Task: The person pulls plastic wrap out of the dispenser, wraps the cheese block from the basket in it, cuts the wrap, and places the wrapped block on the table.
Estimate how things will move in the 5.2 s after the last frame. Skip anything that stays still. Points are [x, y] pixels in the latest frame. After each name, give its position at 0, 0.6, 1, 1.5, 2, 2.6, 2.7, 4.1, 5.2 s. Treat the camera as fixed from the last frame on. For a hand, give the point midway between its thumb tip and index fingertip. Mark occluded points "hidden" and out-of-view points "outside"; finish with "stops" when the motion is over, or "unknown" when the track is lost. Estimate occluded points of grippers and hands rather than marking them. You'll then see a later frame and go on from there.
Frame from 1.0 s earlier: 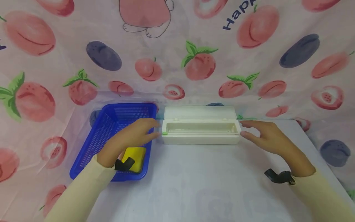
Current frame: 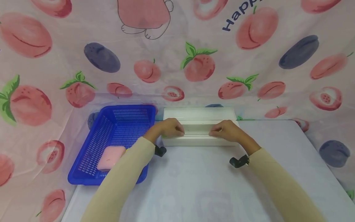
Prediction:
clear plastic wrap sheet: [198, 131] [199, 131] [199, 130] [203, 129] [201, 128] [201, 128] [201, 128] [201, 127] [203, 119]
left hand: [184, 135] [185, 136] [186, 134] [196, 134] [187, 130] [181, 127] [180, 127] [176, 123] [176, 112]
right hand: [210, 135] [212, 131] [211, 128] [211, 125] [211, 125] [221, 129] [222, 129] [230, 122] [240, 111]

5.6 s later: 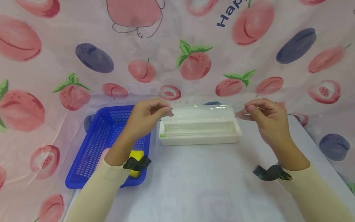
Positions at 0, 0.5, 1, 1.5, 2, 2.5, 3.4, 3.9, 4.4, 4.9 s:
clear plastic wrap sheet: [202, 118] [208, 131] [207, 170] [204, 170] [203, 172] [196, 178] stops
left hand: [172, 110] [171, 149] [179, 207] [179, 206] [185, 189] [187, 187] [185, 180] [178, 157] [172, 151] [176, 165]
right hand: [246, 108] [257, 142] [243, 202] [231, 202] [227, 174] [224, 182] [227, 178] [195, 145] [159, 130] [129, 138]

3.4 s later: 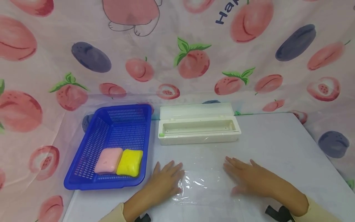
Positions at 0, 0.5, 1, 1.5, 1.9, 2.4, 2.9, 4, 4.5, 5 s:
yellow cheese block: [130, 163] [130, 163] [130, 163] [130, 163] [130, 163] [130, 163] [124, 165] [132, 143] [171, 141] [204, 158]
left hand: [184, 179] [177, 157] [171, 150] [175, 164] [179, 176] stops
right hand: [227, 178] [194, 144] [158, 129] [127, 138] [119, 150] [124, 152] [127, 152] [140, 129] [182, 131] [213, 151]

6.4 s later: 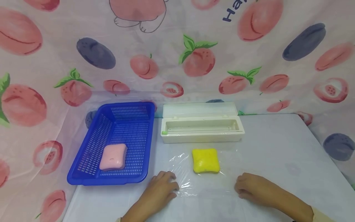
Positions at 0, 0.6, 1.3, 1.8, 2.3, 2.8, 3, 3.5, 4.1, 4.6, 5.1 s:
clear plastic wrap sheet: [204, 171] [208, 168] [210, 162] [210, 160] [208, 160] [206, 157] [206, 158] [204, 158] [202, 159] [200, 160] [205, 161]
left hand: [178, 191] [182, 189] [194, 182] [184, 168] [182, 160] [203, 170] [204, 172] [199, 167] [182, 157] [192, 161] [196, 159]
right hand: [240, 197] [239, 181] [235, 165] [235, 158] [235, 157] [217, 166] [214, 171] [211, 167] [195, 159] [200, 161] [204, 161]

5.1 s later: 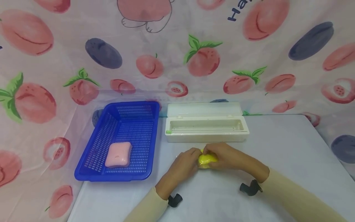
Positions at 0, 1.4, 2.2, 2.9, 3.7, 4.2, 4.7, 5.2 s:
yellow cheese block: [209, 158] [208, 146] [208, 147] [207, 145] [208, 143] [207, 144] [203, 143] [198, 143]
clear plastic wrap sheet: [209, 158] [208, 145] [210, 145] [208, 145] [210, 144] [209, 145] [202, 145] [196, 144]
left hand: [200, 158] [198, 146] [198, 144] [198, 141] [204, 147] [202, 148] [200, 152] [195, 147]
right hand: [207, 161] [214, 143] [214, 144] [215, 145] [216, 142] [203, 132] [173, 129] [170, 131]

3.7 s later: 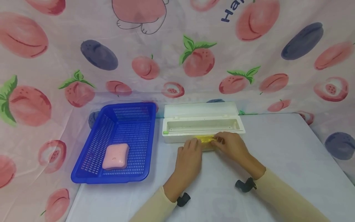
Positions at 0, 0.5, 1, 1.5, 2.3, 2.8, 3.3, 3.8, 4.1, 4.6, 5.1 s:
yellow cheese block: [205, 143] [204, 143] [199, 142] [195, 143] [201, 144] [201, 144] [201, 144] [201, 144] [201, 144] [201, 144] [204, 144]
clear plastic wrap sheet: [205, 142] [204, 144] [198, 144] [192, 143] [203, 145] [203, 145] [203, 145] [203, 145] [203, 145] [203, 145] [209, 145]
small green slide cutter: [166, 132] [166, 132] [166, 132] [165, 132] [167, 132] [174, 132] [189, 132] [219, 131] [235, 130] [239, 129] [240, 130]
left hand: [201, 147] [200, 148] [197, 151] [192, 147] [176, 136] [176, 136] [177, 136] [177, 136] [177, 136] [176, 137] [186, 142]
right hand: [213, 141] [200, 132] [170, 129] [167, 132] [172, 132] [178, 130] [191, 130] [220, 129] [236, 128] [240, 136] [219, 149]

